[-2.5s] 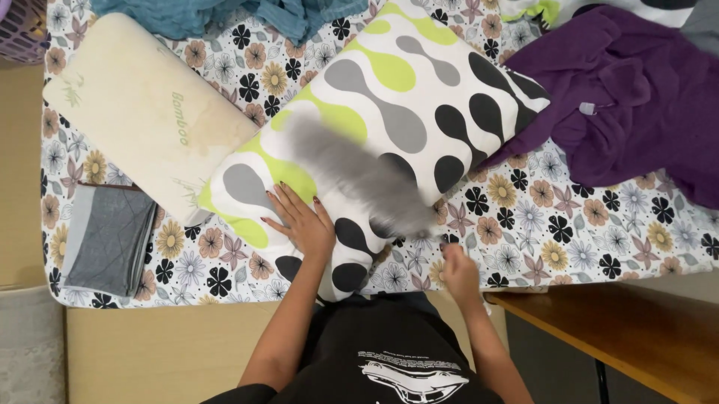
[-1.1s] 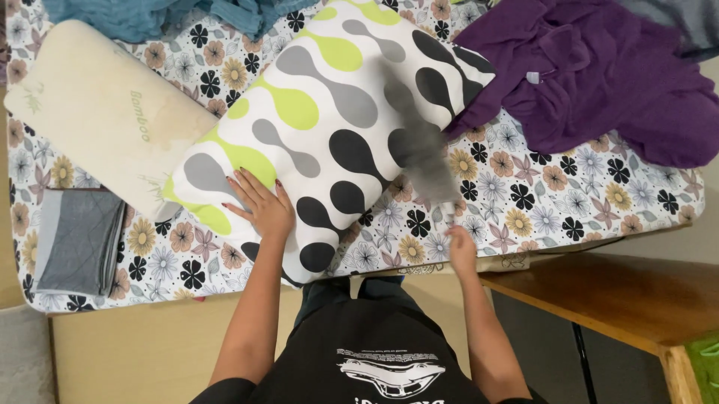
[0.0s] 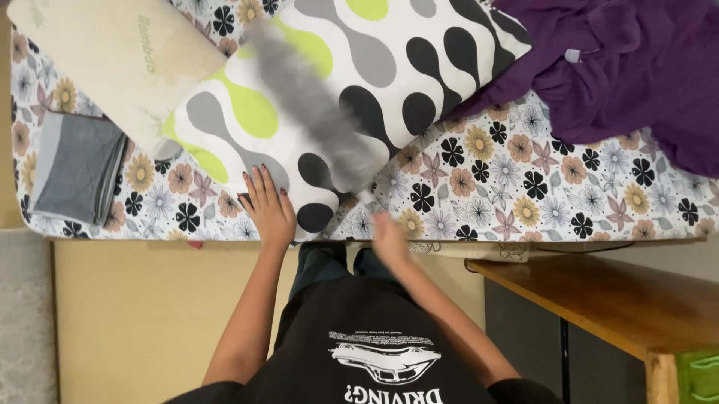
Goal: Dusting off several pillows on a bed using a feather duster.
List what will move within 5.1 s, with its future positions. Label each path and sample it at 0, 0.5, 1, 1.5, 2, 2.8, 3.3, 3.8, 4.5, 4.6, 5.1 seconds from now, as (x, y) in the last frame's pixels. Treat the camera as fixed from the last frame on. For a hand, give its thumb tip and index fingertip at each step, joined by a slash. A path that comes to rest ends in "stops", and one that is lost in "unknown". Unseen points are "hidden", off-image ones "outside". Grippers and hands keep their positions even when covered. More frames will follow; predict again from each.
grey feather duster: (320, 118) (414, 90) (275, 227) (280, 191) (390, 111) (532, 61) (227, 234) (280, 144) (256, 170) (249, 244) (129, 209)
left hand: (283, 194)/(264, 169) (279, 253)/(299, 250) (310, 277)/(296, 254) (283, 272)/(291, 261) (274, 294)/(279, 280) (302, 283)/(309, 273) (311, 283)/(317, 271) (317, 286)/(323, 272) (339, 272)/(338, 260) (338, 266)/(337, 256) (231, 240)/(251, 230)
right hand: (377, 220)/(376, 221) (422, 186)/(416, 197) (381, 266)/(387, 272) (352, 264)/(356, 261) (378, 212)/(373, 214) (453, 171)/(442, 178) (348, 261)/(346, 262) (348, 229)/(348, 235) (354, 233)/(365, 238) (348, 260)/(357, 258) (280, 283)/(274, 263)

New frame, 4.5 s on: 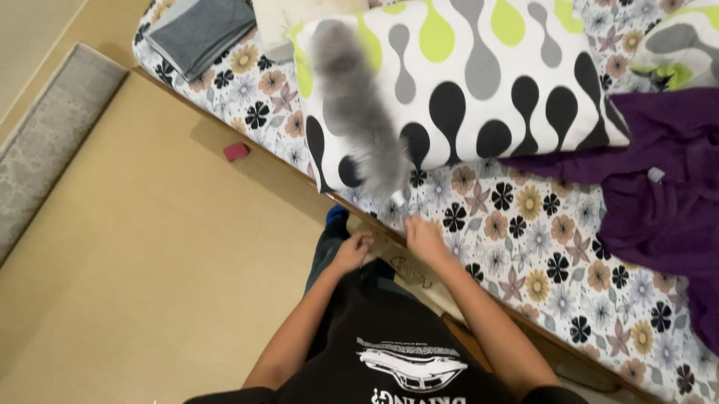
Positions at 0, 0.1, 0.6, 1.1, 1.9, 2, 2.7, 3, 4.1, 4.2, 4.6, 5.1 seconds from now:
grey feather duster: (362, 121) (322, 174) (280, 78) (134, 19) (233, 19) (318, 60) (377, 76) (437, 201) (387, 167) (452, 162) (443, 155) (591, 158)
left hand: (365, 250)/(370, 239) (367, 245)/(369, 237) (328, 154)/(344, 158) (194, 83)/(195, 79) (282, 108)/(283, 108) (317, 141)/(315, 141) (339, 134)/(340, 135) (372, 194)/(374, 188) (386, 144)/(383, 108) (381, 141)/(378, 107) (385, 145)/(385, 114) (387, 142)/(388, 112)
right hand: (407, 220)/(411, 231) (394, 236)/(400, 241) (353, 207)/(358, 188) (376, 216)/(378, 212) (393, 235)/(394, 231) (392, 238)/(393, 234) (393, 239)/(394, 239) (401, 235)/(401, 232) (448, 213)/(448, 194) (475, 217)/(485, 201) (460, 212)/(467, 224) (565, 191)/(537, 223)

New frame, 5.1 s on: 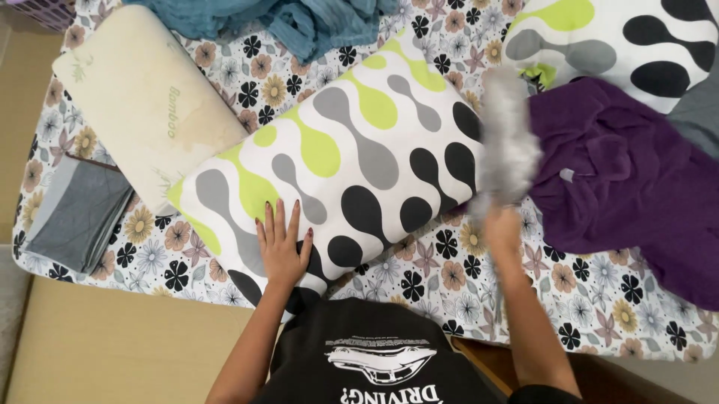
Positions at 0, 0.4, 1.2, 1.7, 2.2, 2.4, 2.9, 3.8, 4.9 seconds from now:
grey feather duster: (506, 151) (486, 169) (529, 164) (342, 210) (399, 127) (315, 176) (439, 93) (279, 266) (305, 256)
left hand: (310, 230)/(297, 204) (309, 226)/(296, 199) (304, 227)/(294, 201) (311, 240)/(302, 229) (322, 211)/(303, 186) (343, 202)/(339, 189) (333, 196)/(315, 168) (254, 258)/(235, 245) (270, 299)/(267, 286)
right hand: (496, 192)/(485, 226) (488, 226)/(497, 224) (511, 215)/(513, 223) (413, 215)/(410, 204) (424, 177)/(452, 169) (389, 181)/(388, 178) (452, 147)/(431, 105) (349, 305)/(320, 299) (378, 289)/(349, 267)

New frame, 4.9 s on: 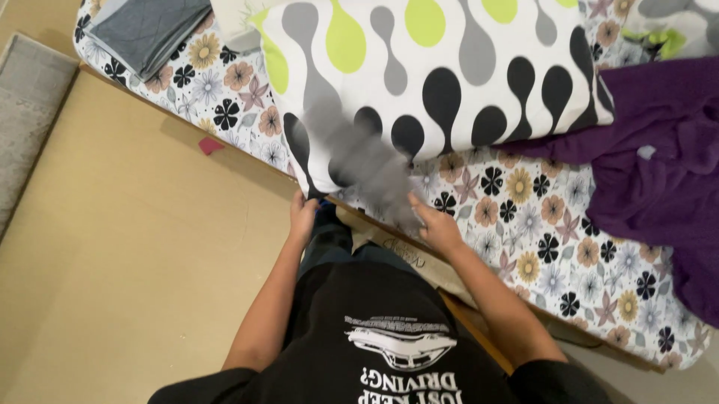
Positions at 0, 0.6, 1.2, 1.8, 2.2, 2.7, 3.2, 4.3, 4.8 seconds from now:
grey feather duster: (368, 168) (361, 180) (335, 181) (324, 207) (419, 85) (468, 24) (294, 109) (484, 97) (513, 151)
left hand: (316, 201)/(314, 189) (320, 194)/(313, 193) (323, 202)/(320, 196) (328, 214)/(324, 199) (329, 218)/(334, 210) (338, 236)/(348, 230) (337, 227)/(346, 221) (334, 246)/(343, 247) (325, 216)/(330, 209)
right hand: (427, 226)/(411, 193) (430, 235)/(414, 209) (409, 221)/(391, 202) (380, 224)/(357, 203) (410, 146)/(411, 135) (450, 104)/(460, 70) (354, 158)/(337, 129) (458, 173)/(466, 163) (487, 218)/(493, 208)

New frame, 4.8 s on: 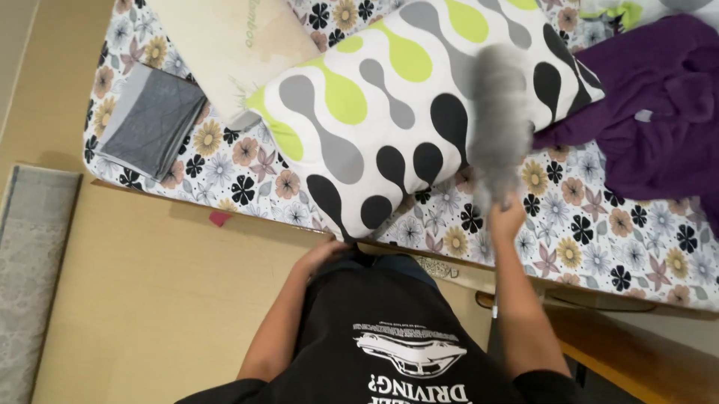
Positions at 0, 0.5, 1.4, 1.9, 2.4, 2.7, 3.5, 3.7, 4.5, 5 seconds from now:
grey feather duster: (500, 135) (543, 130) (458, 210) (538, 166) (551, 185) (374, 154) (379, 148) (383, 169) (418, 129) (394, 142)
green, black and white patterned pillow with striped back: (416, 107) (436, 92) (398, 65) (384, 54) (388, 69) (386, 80) (378, 94) stops
left hand: (344, 242)/(346, 234) (328, 162)/(347, 159) unknown
right hand: (496, 202)/(498, 191) (529, 185)/(526, 190) (414, 184)/(429, 124) (533, 205)/(537, 202) (538, 219)/(547, 220) (417, 218)/(420, 204) (430, 201)/(430, 189) (447, 185)/(443, 199) (455, 174)/(471, 172) (466, 169)/(466, 171)

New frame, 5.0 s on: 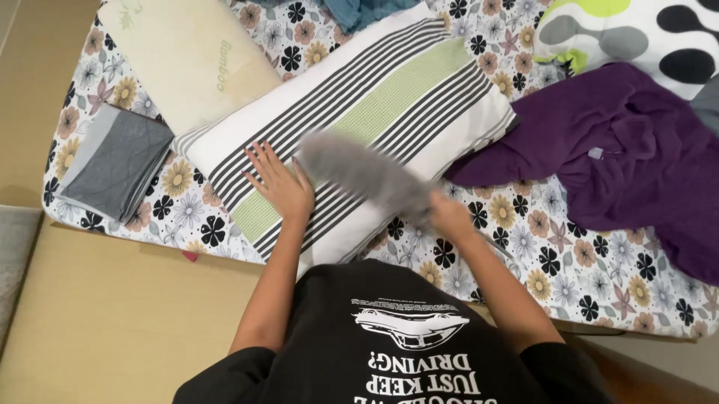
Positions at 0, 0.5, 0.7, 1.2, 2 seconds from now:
grey feather duster: (371, 180) (342, 210) (490, 137) (349, 211) (362, 123)
left hand: (298, 162)/(264, 143) (293, 174)/(262, 157) (289, 175)/(261, 156) (293, 173)/(264, 156) (294, 185)/(269, 169)
right hand: (441, 206)/(441, 207) (421, 218)/(419, 210) (491, 191)/(492, 196) (418, 177)/(426, 185) (425, 131)/(426, 129)

